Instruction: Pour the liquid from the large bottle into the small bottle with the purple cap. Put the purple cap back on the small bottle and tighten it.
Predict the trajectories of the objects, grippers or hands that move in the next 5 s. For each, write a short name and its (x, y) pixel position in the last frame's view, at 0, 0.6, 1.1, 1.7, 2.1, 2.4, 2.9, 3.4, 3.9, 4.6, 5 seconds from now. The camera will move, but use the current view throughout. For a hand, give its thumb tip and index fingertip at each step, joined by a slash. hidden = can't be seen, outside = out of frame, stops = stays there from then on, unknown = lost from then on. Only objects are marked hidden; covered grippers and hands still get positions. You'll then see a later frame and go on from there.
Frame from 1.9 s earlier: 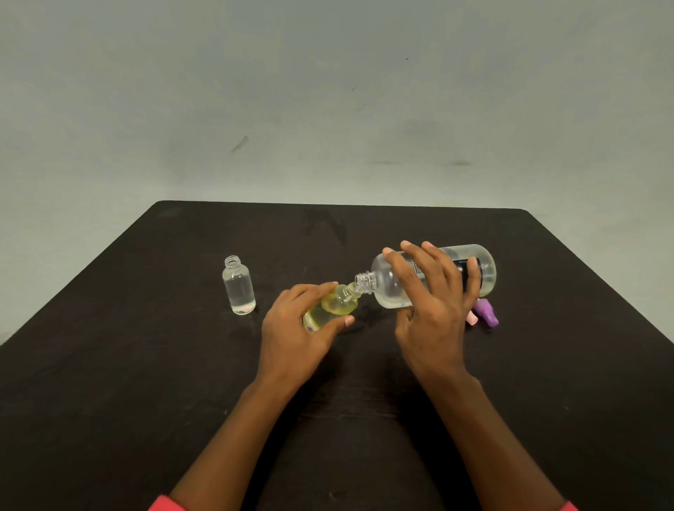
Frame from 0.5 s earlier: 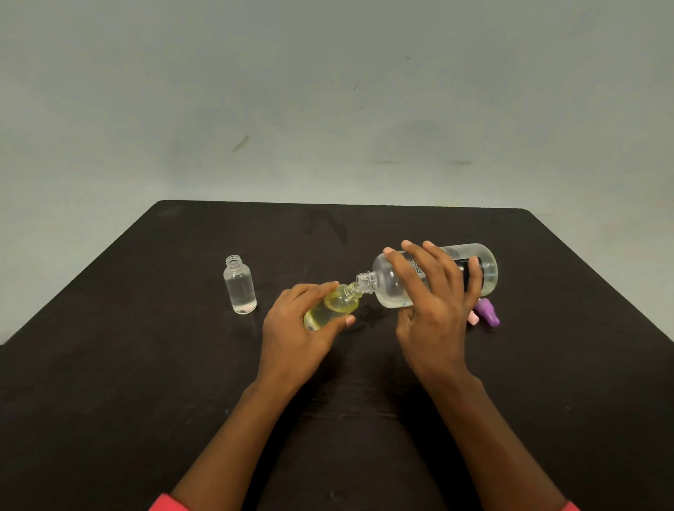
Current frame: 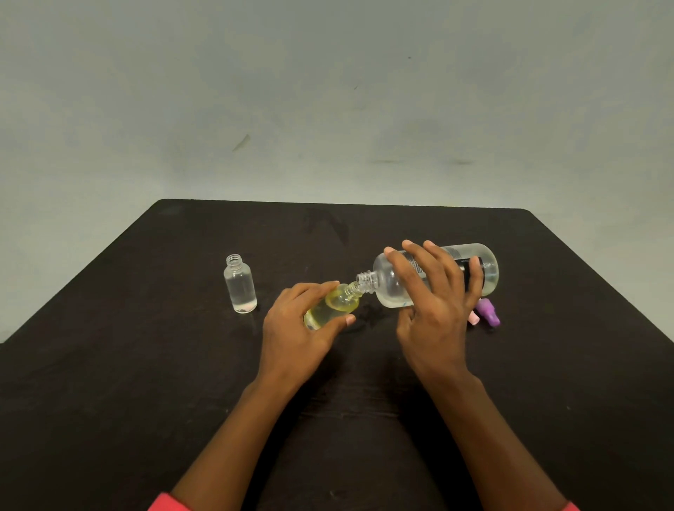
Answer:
large clear bottle with blue label: (432, 276) (432, 275) (432, 276) (432, 276) (433, 275) (434, 274) (433, 275) (424, 280) (398, 281) (411, 277) (401, 274)
small yellow bottle: (333, 306) (333, 305) (333, 306) (333, 306) (335, 308) (336, 307) (336, 307) (338, 307) (334, 301) (289, 289) (287, 286)
left hand: (354, 317)/(342, 278) (354, 317)/(341, 279) (353, 318)/(341, 280) (354, 317)/(342, 278) (356, 319)/(342, 282) (358, 319)/(343, 282) (356, 320)/(342, 282) (358, 321)/(342, 284) (352, 311)/(341, 279) (302, 289)/(287, 273) (299, 286)/(278, 268)
right hand: (421, 294)/(397, 243) (419, 293)/(396, 244) (420, 295)/(396, 243) (422, 295)/(396, 243) (425, 294)/(397, 244) (423, 292)/(398, 242) (422, 293)/(396, 243) (408, 303)/(396, 245) (372, 301)/(405, 246) (382, 281)/(432, 239) (377, 282)/(415, 238)

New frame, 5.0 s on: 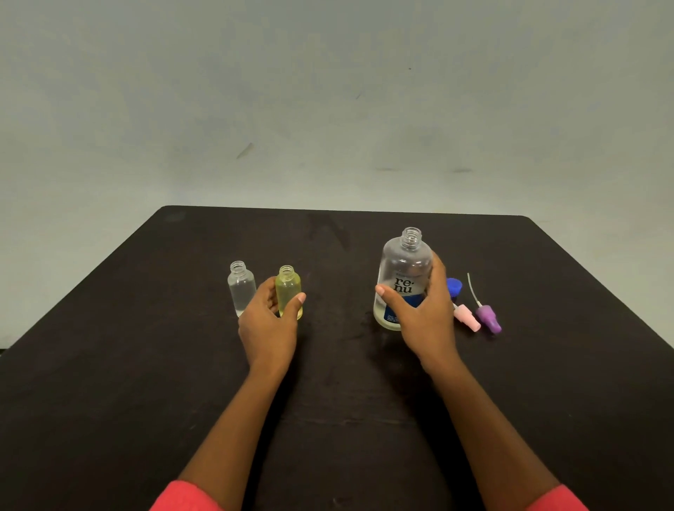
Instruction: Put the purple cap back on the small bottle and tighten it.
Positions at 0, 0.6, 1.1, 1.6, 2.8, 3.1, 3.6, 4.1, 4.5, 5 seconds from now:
large clear bottle with blue label: (403, 281) (392, 273) stops
small yellow bottle: (290, 293) (289, 292) (288, 293) (289, 292) (310, 300) (313, 302) (334, 312) (336, 313) (339, 318) (343, 322)
purple spray cap: (489, 318) (489, 318) (489, 318) (486, 312) (394, 280) (393, 282) (362, 293) (364, 293) (362, 307) (378, 310)
left hand: (302, 293)/(281, 275) (302, 294)/(282, 275) (301, 293)/(283, 275) (302, 293)/(284, 275) (325, 305)/(310, 276) (329, 309)/(316, 278) (349, 319)/(337, 287) (348, 322)/(341, 288) (355, 328)/(347, 294) (353, 333)/(353, 296)
right hand: (379, 289)/(417, 246) (399, 269)/(432, 236) (486, 300)/(490, 283) (483, 307)/(489, 304) (393, 292)/(382, 274) (391, 294)/(378, 275) (358, 308)/(359, 270) (353, 309)/(360, 262) (361, 316)/(346, 301) (351, 307)/(376, 321)

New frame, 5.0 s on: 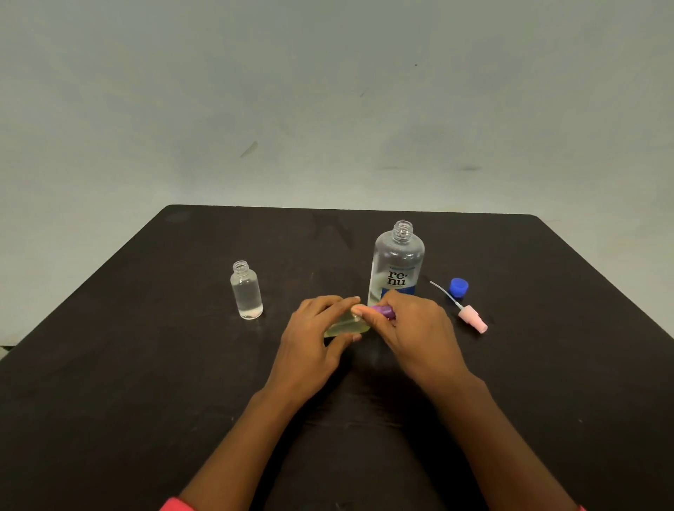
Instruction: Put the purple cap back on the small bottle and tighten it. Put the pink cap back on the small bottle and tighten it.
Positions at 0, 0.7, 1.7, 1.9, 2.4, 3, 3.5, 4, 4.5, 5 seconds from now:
small yellow bottle: (347, 322) (346, 321) (360, 325) (361, 327) (358, 324) (373, 338) (366, 334) (318, 308) (321, 303) (322, 294)
purple spray cap: (381, 313) (376, 305) (372, 290) (371, 288) (373, 286) (378, 298) (381, 298) (315, 276) (320, 270) (322, 262)
pink spray cap: (473, 319) (473, 319) (473, 319) (473, 319) (473, 319) (473, 319) (473, 319) (473, 319) (470, 316) (484, 263)
left hand: (357, 335)/(357, 296) (363, 331)/(358, 298) (367, 328)/(372, 296) (369, 328)/(374, 297) (376, 328)/(369, 291) (376, 342)/(380, 309) (378, 339)/(376, 303) (332, 308)/(315, 289) (338, 304)/(319, 283) (344, 293)/(290, 256)
right hand: (354, 308)/(380, 322) (357, 316)/(357, 295) (367, 306)/(357, 283) (364, 303)/(358, 279) (358, 301)/(362, 275) (382, 282)/(354, 272) (364, 294)/(373, 289) (477, 280)/(488, 264) (466, 315)/(475, 306) (477, 265)/(494, 256)

